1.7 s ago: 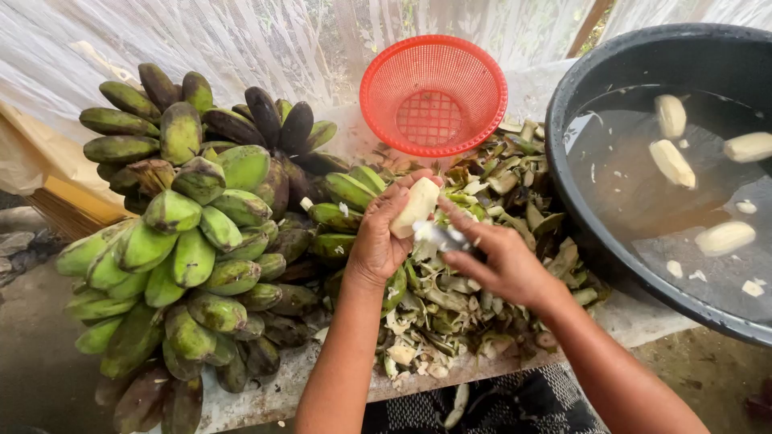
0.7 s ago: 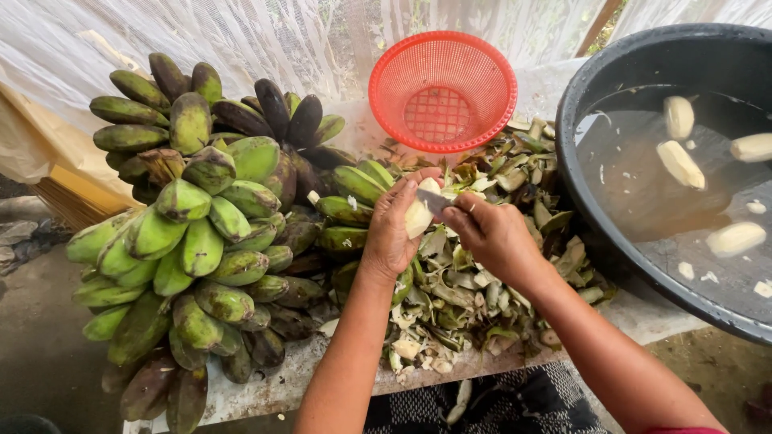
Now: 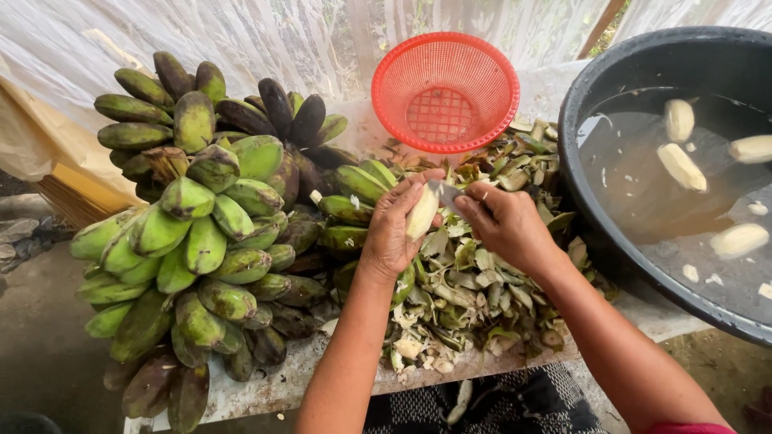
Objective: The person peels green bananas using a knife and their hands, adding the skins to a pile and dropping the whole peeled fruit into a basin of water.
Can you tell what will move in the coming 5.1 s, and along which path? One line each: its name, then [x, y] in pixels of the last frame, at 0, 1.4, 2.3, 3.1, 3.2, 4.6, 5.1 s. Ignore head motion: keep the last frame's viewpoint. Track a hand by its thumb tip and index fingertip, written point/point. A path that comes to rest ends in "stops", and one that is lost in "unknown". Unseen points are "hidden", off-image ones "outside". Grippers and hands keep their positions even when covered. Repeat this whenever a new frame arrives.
kitchen knife: [456, 199] [455, 201] [440, 228] [430, 248] [437, 239] [534, 265] [436, 225]
left hand: [417, 184]/[437, 174] [423, 187]/[438, 183] [419, 184]/[431, 180] [407, 179]/[424, 177] [399, 177]/[423, 176] [425, 186]/[434, 184] [415, 182]/[432, 180]
right hand: [458, 201]/[466, 211] [465, 208]/[465, 213] [444, 233]/[455, 235] [436, 252]/[442, 248] [443, 241]/[443, 244] [437, 277]/[447, 269] [436, 234]/[448, 241]

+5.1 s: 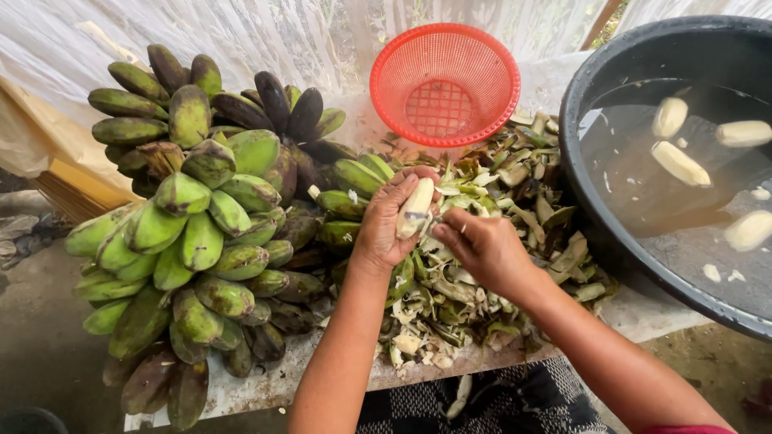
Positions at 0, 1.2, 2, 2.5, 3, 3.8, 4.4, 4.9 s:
kitchen knife: [432, 221] [447, 189] [450, 195] [453, 193] [453, 196] [488, 249] [571, 234] [349, 150]
peeled pale banana: [415, 207] [406, 201] [421, 215] [424, 217] [423, 217] [452, 221] [645, 178] [695, 199]
small bunch of green bananas: [353, 218] [353, 218] [353, 218] [353, 218] [353, 218] [353, 218] [353, 218] [368, 226]
left hand: [410, 177]/[428, 175] [400, 184]/[428, 159] [419, 182]/[419, 146] [422, 187]/[421, 155] [419, 187]/[424, 160] [445, 190]/[437, 164] [390, 245]/[393, 228] [418, 228]/[356, 193]
right hand: [432, 230]/[445, 237] [454, 192]/[460, 210] [460, 200]/[470, 211] [466, 200]/[473, 206] [466, 202]/[467, 215] [467, 237]/[462, 212] [625, 184]/[588, 159] [337, 179]/[346, 142]

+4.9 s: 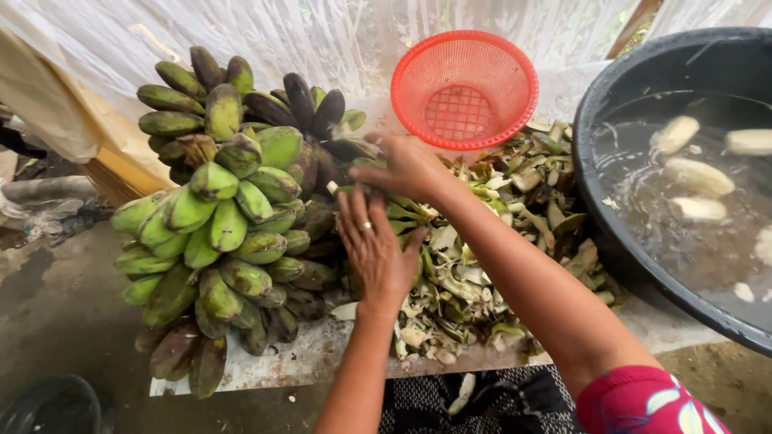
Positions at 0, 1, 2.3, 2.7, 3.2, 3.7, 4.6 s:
kitchen knife: [368, 147] [500, 259] [464, 189] [442, 189] [478, 187] [531, 201] [427, 172]
single green banana: [368, 172] [457, 246] [438, 182] [440, 173] [448, 177] [393, 146] [423, 145]
left hand: [428, 224]/[371, 187] [414, 241]/[385, 194] [458, 195]/[441, 161] [446, 187]/[444, 150] [457, 186]/[446, 155] [383, 146]/[387, 132] [400, 151]/[418, 142]
right hand: [355, 174]/[366, 139] [463, 270]/[476, 247] [472, 220]/[475, 178] [452, 209]/[463, 165] [478, 166]/[481, 179] [561, 176]/[511, 189] [426, 195]/[450, 126]

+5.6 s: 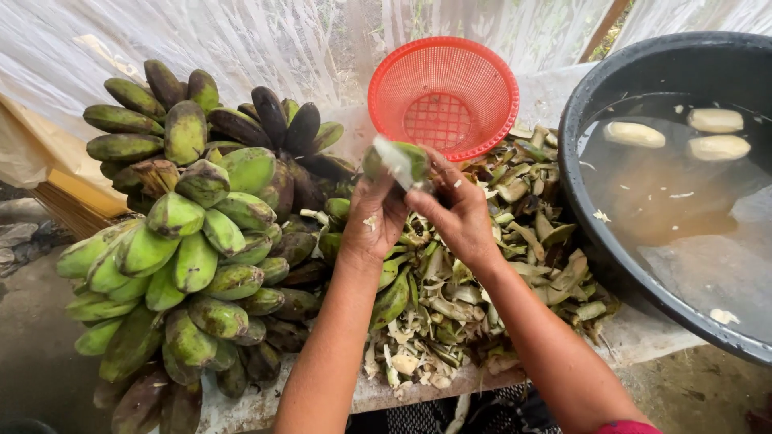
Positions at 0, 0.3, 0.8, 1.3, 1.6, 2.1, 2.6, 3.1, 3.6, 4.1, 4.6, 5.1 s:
kitchen knife: [404, 172] [455, 175] [525, 193] [512, 209] [455, 203] [439, 208] [472, 225] [436, 188] [434, 178] [475, 196] [440, 185] [463, 216]
single green banana: [397, 164] [405, 165] [434, 190] [417, 178] [417, 179] [420, 177] [417, 171] [423, 170] [422, 169] stops
left hand: [387, 171]/[397, 150] [402, 171]/[404, 146] [429, 193]/[440, 165] [400, 166]/[422, 152] [399, 164]/[422, 152] [404, 167]/[424, 151] [409, 170]/[414, 146] [418, 180]/[417, 153] [424, 181]/[405, 153] [420, 180]/[406, 148] [407, 174]/[408, 145] [415, 178]/[402, 144]
right hand: [412, 192]/[422, 148] [463, 164]/[449, 166] [532, 163]/[517, 170] [516, 194]/[491, 167] [466, 226]/[454, 187] [444, 228]/[432, 173] [458, 191]/[444, 173] [447, 205]/[438, 157] [436, 195]/[435, 163] [467, 179]/[461, 144] [448, 205]/[441, 160] [459, 182]/[443, 169]

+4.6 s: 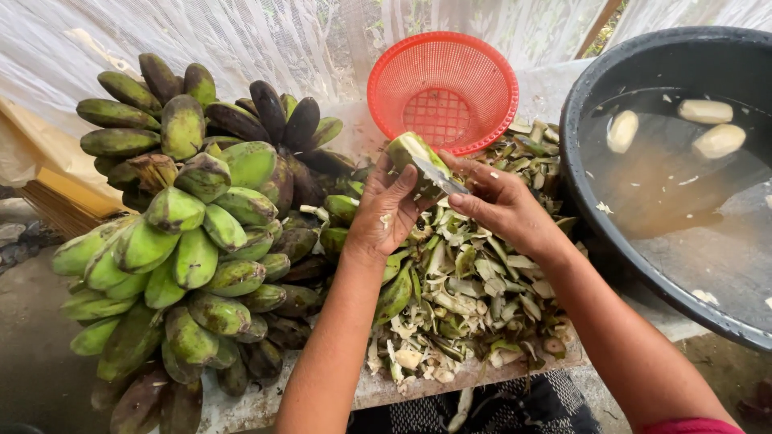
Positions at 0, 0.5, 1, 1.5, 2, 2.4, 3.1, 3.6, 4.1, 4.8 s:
kitchen knife: [443, 181] [466, 212] [510, 189] [462, 190] [490, 225] [516, 238] [456, 207] [475, 221] [451, 186] [461, 207]
single green banana: [417, 164] [419, 163] [428, 170] [439, 171] [442, 180] [421, 165] [419, 167] [425, 166] [430, 168] [431, 166]
left hand: [409, 170]/[409, 141] [417, 174]/[403, 140] [422, 184]/[416, 141] [440, 193]/[430, 150] [445, 198]/[433, 160] [402, 164]/[413, 132] [410, 170]/[408, 134] [421, 175]/[413, 133] [428, 182]/[425, 133] [440, 186]/[426, 142]
right hand: [452, 201]/[443, 155] [462, 178]/[445, 164] [510, 156]/[492, 145] [465, 199]/[451, 153] [479, 186]/[462, 167] [493, 195]/[498, 143] [454, 202]/[444, 174] [480, 181]/[450, 168] [462, 209]/[482, 153] [453, 194]/[442, 164]

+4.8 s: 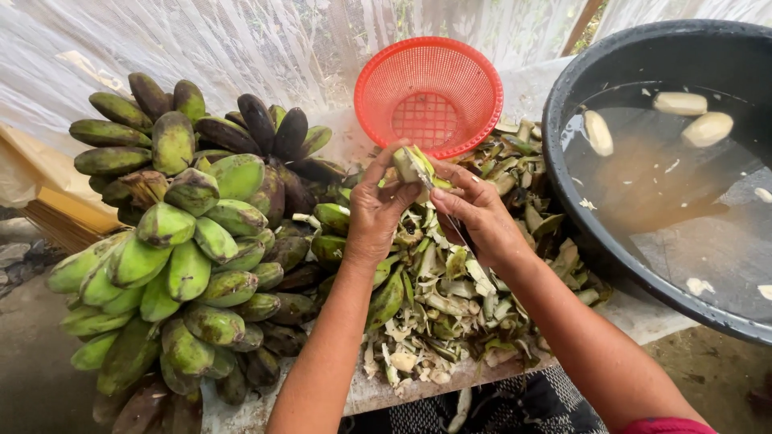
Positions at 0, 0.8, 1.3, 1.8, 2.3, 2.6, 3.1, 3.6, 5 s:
kitchen knife: [444, 207] [466, 175] [425, 184] [445, 206] [415, 195] [420, 190] [477, 206] [425, 184] [426, 189]
single green banana: [413, 168] [392, 164] [396, 167] [390, 160] [390, 164] [392, 166] [399, 170] [416, 169] [401, 169]
left hand: [422, 187]/[407, 144] [374, 169]/[380, 131] [386, 173]/[379, 136] [388, 173]/[372, 134] [376, 168]/[381, 140] [378, 168]/[387, 144] [386, 171]/[391, 138] [416, 186]/[410, 144] [389, 173]/[391, 142]
right hand: [434, 194]/[423, 165] [472, 200]/[484, 156] [431, 199]/[422, 163] [446, 159]/[427, 157] [422, 218]/[420, 160] [427, 207]/[421, 169] [483, 164]/[465, 164] [431, 207]/[442, 145] [432, 210]/[437, 157]

